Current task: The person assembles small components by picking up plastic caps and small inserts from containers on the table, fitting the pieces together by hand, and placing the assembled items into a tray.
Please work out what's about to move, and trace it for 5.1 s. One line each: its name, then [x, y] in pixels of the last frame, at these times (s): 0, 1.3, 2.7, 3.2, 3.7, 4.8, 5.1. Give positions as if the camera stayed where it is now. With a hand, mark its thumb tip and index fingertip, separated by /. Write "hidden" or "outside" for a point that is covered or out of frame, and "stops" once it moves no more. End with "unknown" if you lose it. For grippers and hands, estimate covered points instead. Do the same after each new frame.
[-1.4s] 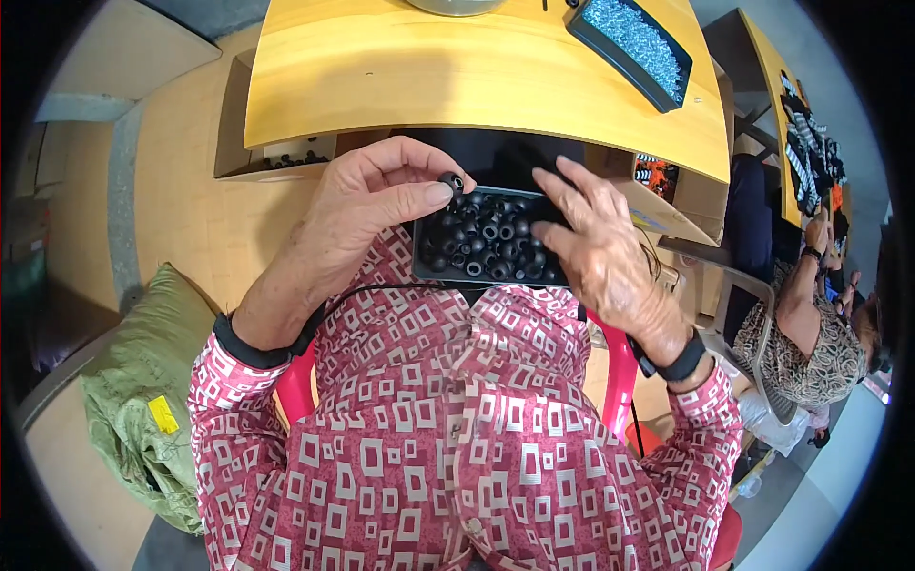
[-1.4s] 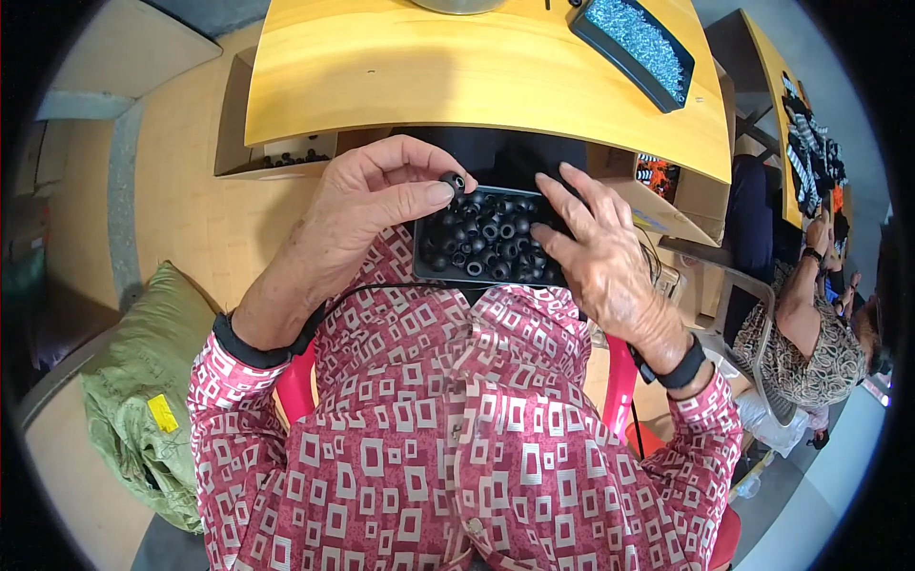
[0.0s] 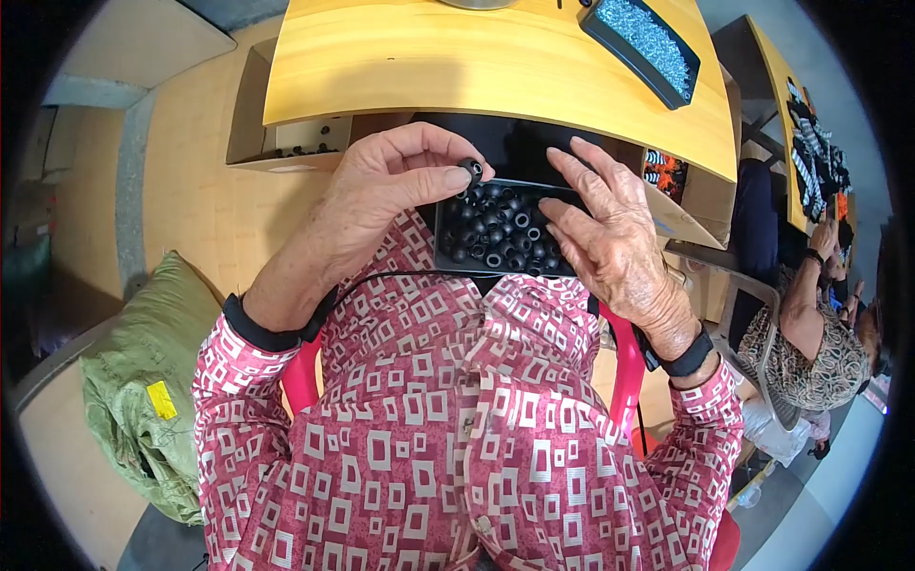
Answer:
right hand: [569, 232]/[558, 207] [553, 222]/[527, 195] [498, 253]/[500, 234] [502, 251]/[503, 245] [507, 256]/[503, 243] [510, 272]/[515, 264] [515, 267]/[521, 259]

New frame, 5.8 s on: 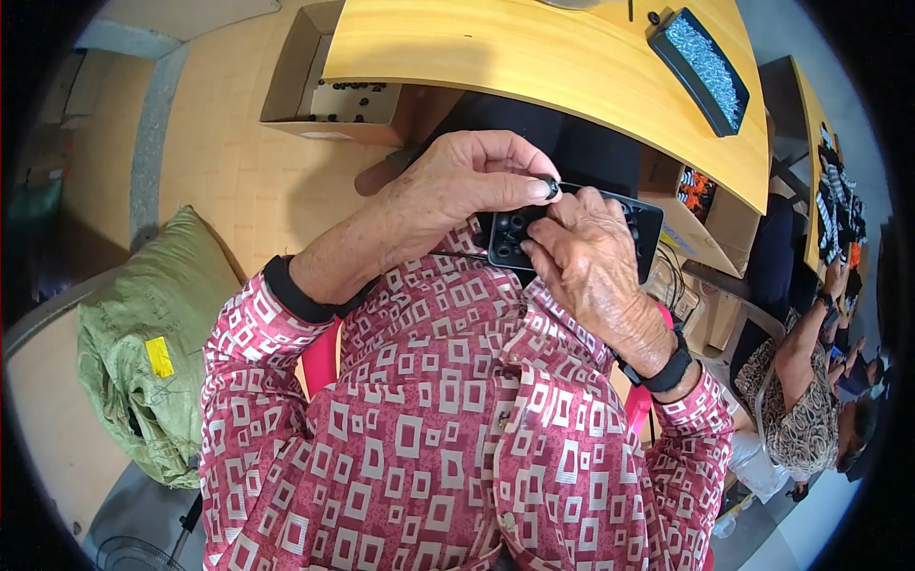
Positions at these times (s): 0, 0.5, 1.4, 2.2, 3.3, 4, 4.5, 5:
black plastic bead with metal spring: [548, 187] [530, 139] [522, 123] [497, 122] [471, 93] [460, 74] [480, 28] [482, 24]
dark rectangular tray of black beads: [572, 231] [572, 231] [572, 231] [587, 228] [549, 202] [555, 216] stops
left hand: [542, 191]/[552, 179] [519, 140]/[534, 132] [508, 119]/[523, 109] [483, 122]/[499, 108] [452, 95]/[473, 84] [451, 75]/[469, 62] [470, 30]/[482, 19] [470, 26]/[486, 16]
right hand: [539, 252]/[540, 237] [485, 261]/[487, 241] [596, 197]/[589, 182] [653, 216]/[646, 202] [616, 218]/[601, 210] [714, 245]/[716, 214] unknown

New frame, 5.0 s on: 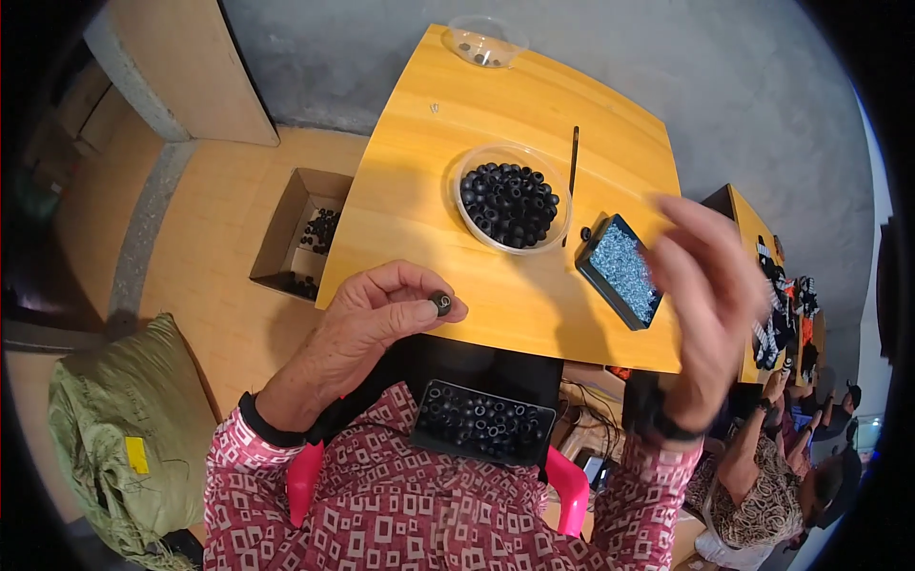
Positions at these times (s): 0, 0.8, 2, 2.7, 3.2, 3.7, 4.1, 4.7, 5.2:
black plastic bead with metal spring: [440, 303] [446, 298] [451, 299] [452, 242] [448, 243] [446, 245] [444, 238] [457, 218] [450, 220]
clear round bowl of black caps: [509, 200] [509, 200] [509, 200] [502, 205] [508, 196] [499, 203] [498, 205] [516, 179] [514, 177]
left hand: [431, 308]/[445, 292] [439, 301]/[452, 291] [443, 302]/[455, 294] [446, 247]/[454, 233] [439, 249]/[447, 234] [438, 247]/[447, 239] [435, 240]/[442, 230] [446, 225]/[456, 209] [444, 224]/[455, 210]
right hand: [681, 273]/[678, 252] [551, 224]/[545, 216] [521, 222]/[514, 202] [562, 214]/[555, 201] [558, 217]/[552, 195] [552, 222]/[551, 203] [544, 200]/[541, 204] [566, 200]/[555, 196] [563, 201]/[554, 190]

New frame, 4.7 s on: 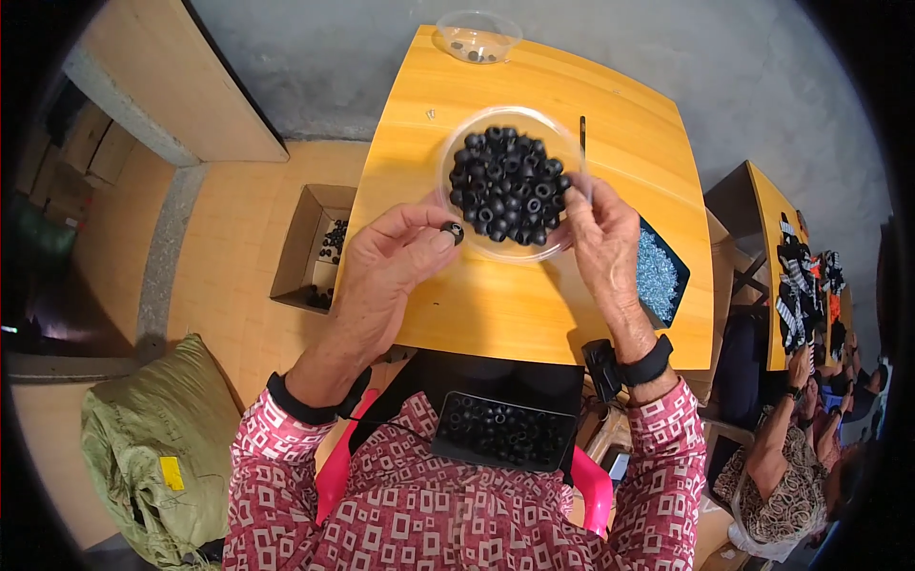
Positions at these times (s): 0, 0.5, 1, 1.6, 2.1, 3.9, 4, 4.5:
black plastic bead with metal spring: [452, 231] [445, 234] [454, 242] [455, 243] [454, 245] [458, 249] [459, 250] [445, 247]
clear round bowl of black caps: [510, 183] [508, 181] [508, 207] [511, 218] [518, 219] stops
left hand: [441, 240]/[450, 221] [439, 238]/[449, 222] [443, 246]/[452, 233] [445, 247]/[456, 235] [445, 245]/[453, 236] [452, 252]/[460, 240] [450, 250]/[458, 239] [435, 247]/[447, 235]
right hand: [570, 195]/[559, 191] [566, 196]/[557, 185] [560, 212]/[555, 198] [560, 232]/[568, 205] [534, 192]/[525, 186] [532, 213]/[525, 200] [530, 214]/[523, 199] [545, 214]/[533, 194]

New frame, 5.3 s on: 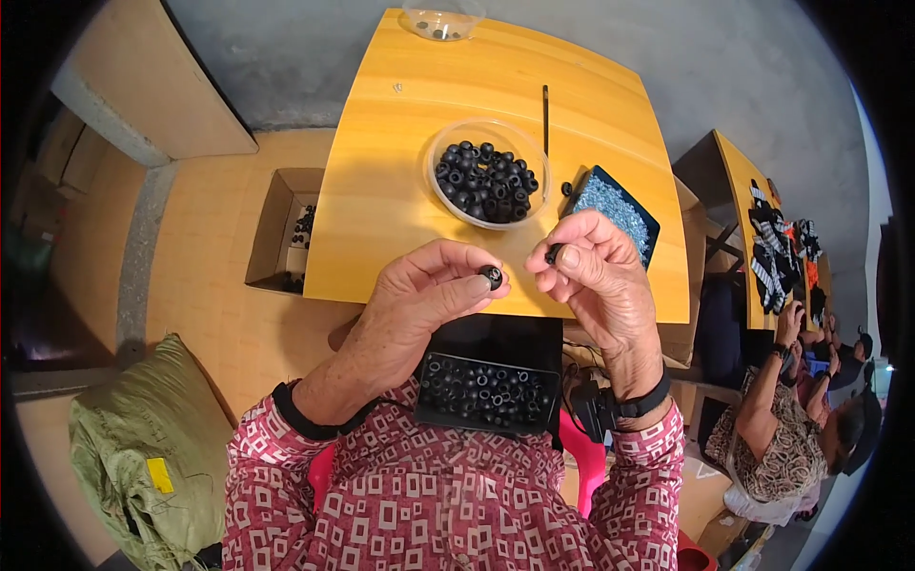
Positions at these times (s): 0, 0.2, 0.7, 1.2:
black plastic bead with metal spring: [490, 277] [512, 296] [548, 346] [564, 358]
small black plastic cap: [555, 254] [566, 280] [583, 332] [592, 358]
left hand: [479, 279]/[488, 266] [500, 303]/[511, 285] [541, 358]/[553, 336] [552, 372]/[567, 348]
right hand: [568, 249]/[558, 238] [580, 277]/[572, 264] [594, 337]/[590, 315] [602, 363]/[598, 342]

